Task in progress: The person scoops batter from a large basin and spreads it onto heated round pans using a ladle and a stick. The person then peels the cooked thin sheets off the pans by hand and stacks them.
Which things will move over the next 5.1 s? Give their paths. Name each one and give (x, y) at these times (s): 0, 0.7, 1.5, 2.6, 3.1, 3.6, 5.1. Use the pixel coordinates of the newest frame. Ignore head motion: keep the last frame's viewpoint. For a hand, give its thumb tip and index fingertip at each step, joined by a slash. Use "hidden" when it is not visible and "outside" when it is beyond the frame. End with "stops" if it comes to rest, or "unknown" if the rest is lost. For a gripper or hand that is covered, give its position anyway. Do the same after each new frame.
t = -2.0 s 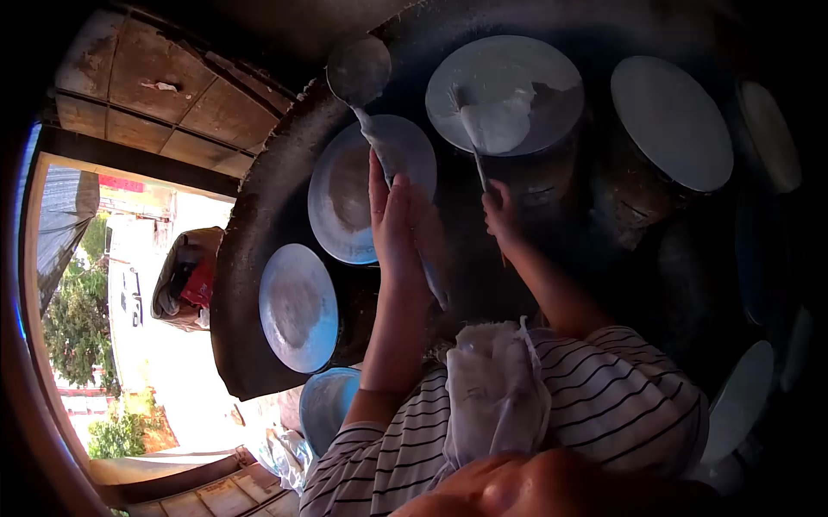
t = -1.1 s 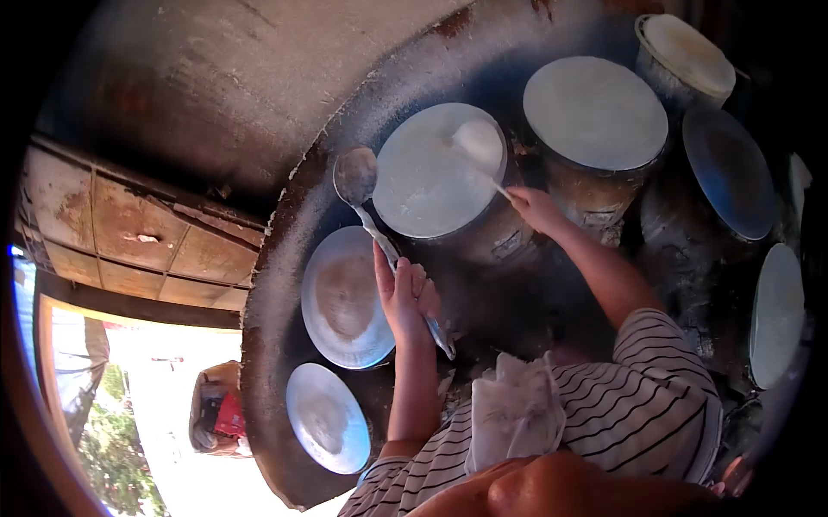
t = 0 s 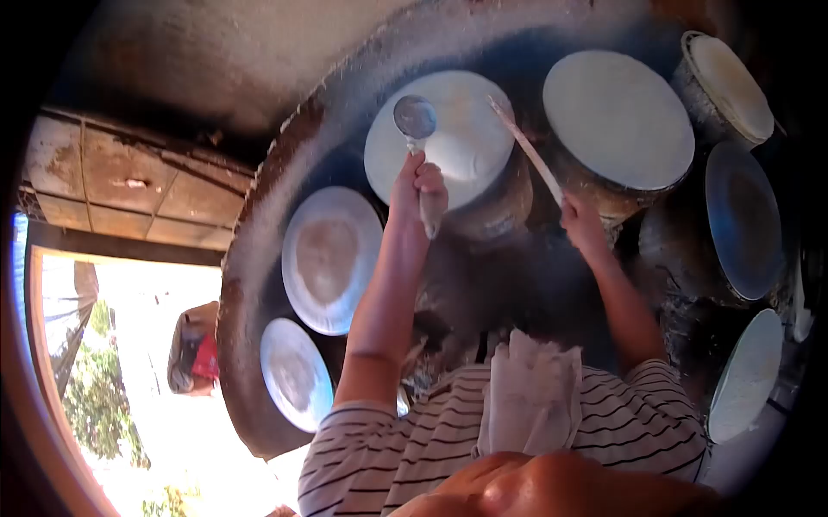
metal ladle: (419, 151) (296, 236) (307, 238) (285, 303) (296, 313) (330, 338) (262, 401)
flat wooden spreading stick: (534, 158) (481, 195) (355, 222) (320, 236) (320, 210) (316, 251) (324, 343)
left hand: (419, 152)/(413, 172) (288, 235)/(290, 258) (314, 254)/(303, 237) (299, 314)/(284, 302) (316, 330)/(299, 319) (353, 347)/(332, 342) (302, 415)/(276, 406)
right hand: (563, 204)/(559, 197) (503, 225)/(501, 207) (388, 261)/(379, 248) (356, 250)/(345, 247) (360, 214)/(348, 215) (340, 226)/(329, 233) (337, 353)/(338, 346)

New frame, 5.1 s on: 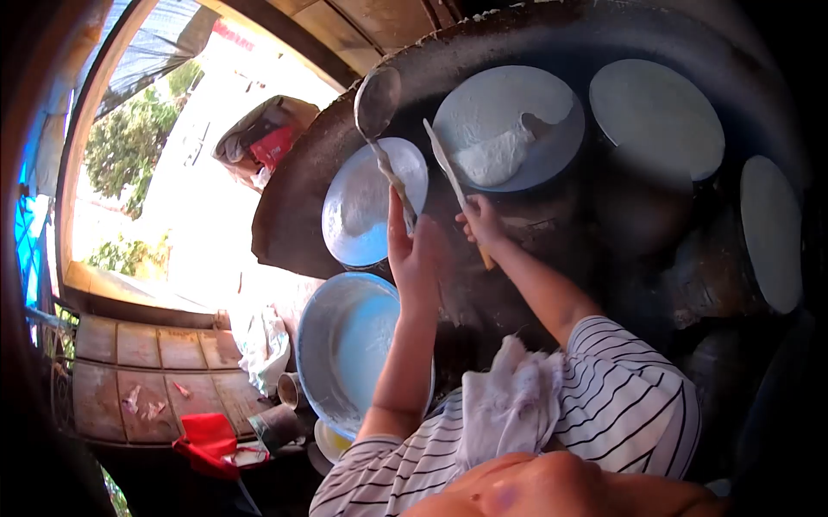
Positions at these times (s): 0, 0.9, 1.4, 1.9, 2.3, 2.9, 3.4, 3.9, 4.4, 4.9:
metal ladle: (387, 171) (398, 181) (521, 113) (507, 102) (508, 133) (493, 177) (507, 210) (498, 185) hidden hidden
flat wooden spreading stick: (455, 187) (553, 151) (566, 117) (591, 115) (572, 162) (582, 216) (601, 238) (547, 257) (726, 484) hidden
left hand: (425, 219)/(393, 190) (423, 236)/(399, 199) (539, 158)/(519, 128) (506, 109)/(507, 111) (518, 136)/(519, 140) (485, 177)/(472, 198) (500, 207)/(491, 222) (503, 229)/(518, 202) unknown
right hand: (462, 206)/(464, 201) (572, 192)/(571, 182) (593, 149)/(588, 143) (614, 150)/(609, 142) (594, 199)/(588, 193) (600, 270)/(601, 254) (611, 307)/(618, 291) (574, 312)/(577, 292) (702, 489)/(710, 486) (723, 471)/(729, 475)

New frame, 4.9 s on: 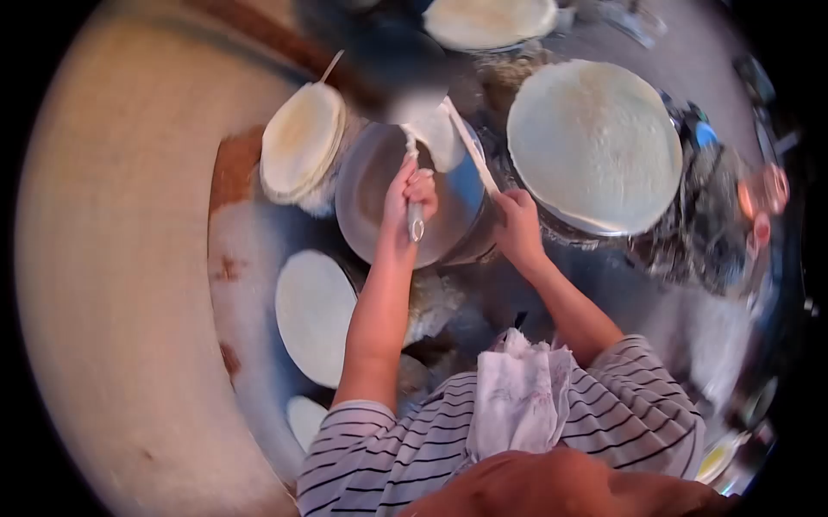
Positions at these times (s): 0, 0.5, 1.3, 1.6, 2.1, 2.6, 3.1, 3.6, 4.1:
metal ladle: (411, 150) (369, 187) (343, 237) (360, 263) (394, 274) (424, 263) (393, 294) (404, 319) (309, 400)
flat wooden spreading stick: (475, 155) (431, 178) (394, 166) (409, 167) (399, 178) (378, 188) (442, 161) (488, 227) (423, 310)
left hand: (409, 165)/(407, 170) (379, 194)/(368, 172) (360, 255)/(341, 239) (384, 278)/(360, 266) (425, 296)/(399, 286) (447, 297)/(425, 284) (431, 316)/(405, 307) (437, 353)/(407, 334) (349, 425)/(316, 403)
right hand: (501, 225)/(496, 200) (464, 231)/(455, 215) (444, 186)/(430, 181) (454, 156)/(441, 156) (437, 154)/(424, 155) (418, 164)/(410, 163) (504, 143)/(486, 141) (564, 243)/(548, 234) (439, 342)/(440, 326)

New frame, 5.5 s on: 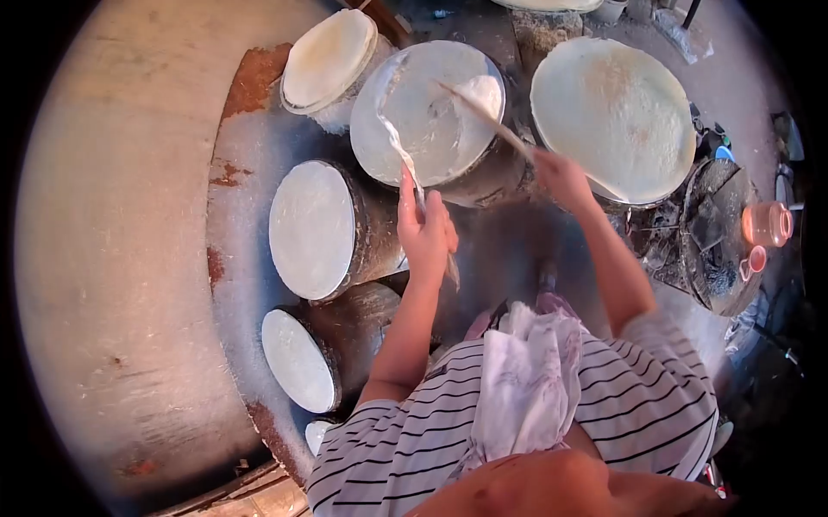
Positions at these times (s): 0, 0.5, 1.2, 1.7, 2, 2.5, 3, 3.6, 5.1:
metal ladle: (405, 158) (426, 100) (399, 121) (397, 148) (430, 153) (519, 82) (432, 155) (376, 60) outside
flat wooden spreading stick: (498, 128) (474, 101) (509, 120) (462, 90) (576, 84) (636, 2) outside outside (458, 504)
thin round cooked sheet: (612, 120) (612, 120) (612, 120) (612, 120) (612, 120) (604, 115) (622, 84) outside hidden
left hand: (433, 200)/(406, 175) (443, 126)/(421, 112) (396, 117)/(395, 130) (391, 162)/(396, 182) (408, 161)/(417, 177) (498, 89)/(513, 64) (414, 160)/(415, 183) (359, 76)/(358, 80) outside
right hand: (538, 164)/(532, 154) (508, 127)/(496, 115) (554, 157)/(545, 145) (516, 126)/(504, 118) (633, 146)/(634, 138) (672, 64)/(680, 61) (690, 26)/(700, 23) outside (460, 470)/(449, 482)

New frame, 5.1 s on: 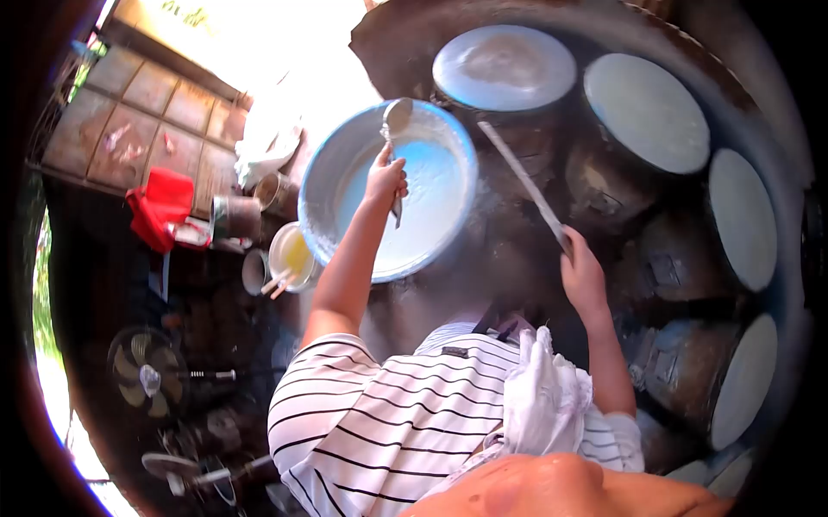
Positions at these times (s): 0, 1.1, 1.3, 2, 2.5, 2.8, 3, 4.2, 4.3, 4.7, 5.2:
metal ladle: (391, 149) (402, 132) (325, 74) (318, 114) (466, 17) (537, 43) (536, 54) (468, 44) (467, 44) (453, 59) (454, 65)
flat wooden spreading stick: (528, 185) (446, 156) (395, 88) (398, 110) (499, 54) (583, 93) (577, 106) (548, 64) (534, 48) (528, 45) (542, 46)
left hand: (404, 161)/(389, 144) (403, 133)/(402, 147) (323, 79)/(322, 100) (315, 134)/(309, 153) (456, 16)/(442, 29) (531, 45)/(528, 52) (539, 70)/(536, 60) (466, 59)/(466, 43) (467, 60)/(465, 46) (454, 73)/(452, 58) (461, 80)/(453, 66)
right hand: (567, 256)/(570, 229) (461, 174)/(456, 166) (425, 101)/(413, 93) (435, 145)/(425, 143) (508, 120)/(514, 103) (579, 132)/(584, 120) (569, 138)/(575, 126) (551, 97)/(550, 86) (543, 82)/(541, 73) (538, 72)/(534, 64) (567, 75)/(560, 68)

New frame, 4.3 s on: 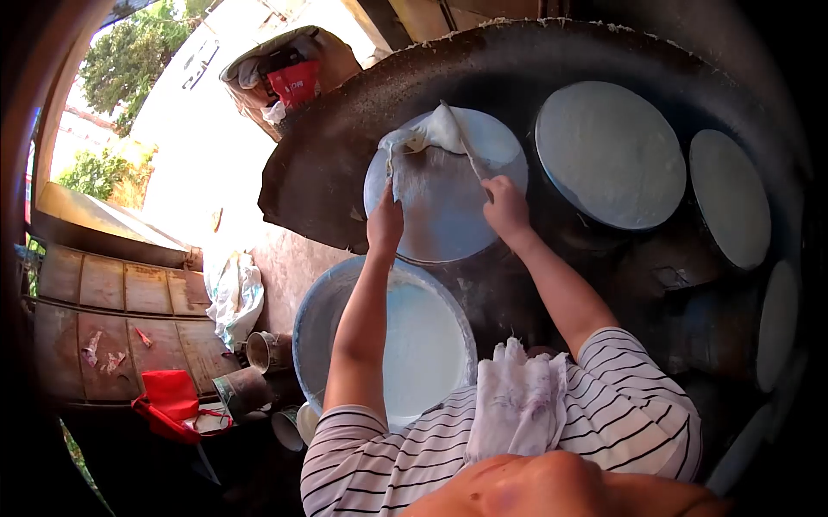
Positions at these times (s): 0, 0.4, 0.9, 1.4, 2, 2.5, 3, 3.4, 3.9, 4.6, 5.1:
metal ladle: (389, 178) (382, 207) (391, 230) (417, 250) (468, 244) (448, 286) (436, 265) (337, 319) (314, 357) (385, 303) (452, 234)
flat wooden spreading stick: (470, 153) (459, 148) (473, 136) (450, 148) (423, 164) (457, 175) (491, 172) (382, 251) (454, 268) (484, 243) (507, 184)
left hand: (399, 202)/(388, 181) (392, 226)/(380, 205) (408, 249)/(390, 229) (444, 275)/(416, 255) (495, 282)/(470, 262) (478, 322)/(451, 304) (466, 288)/(439, 272) (382, 359)/(345, 334) (355, 393)/(319, 362) (416, 350)/(385, 314) (476, 279)/(446, 237)
right hand: (497, 195)/(490, 183) (485, 180)/(475, 171) (516, 163)/(505, 156) (499, 146)/(486, 144) (474, 158)/(463, 158) (514, 150)/(494, 153) (532, 189)/(523, 186) (412, 287)/(409, 271) (449, 291)/(455, 276) (501, 269)/(495, 254) (540, 217)/(535, 202)

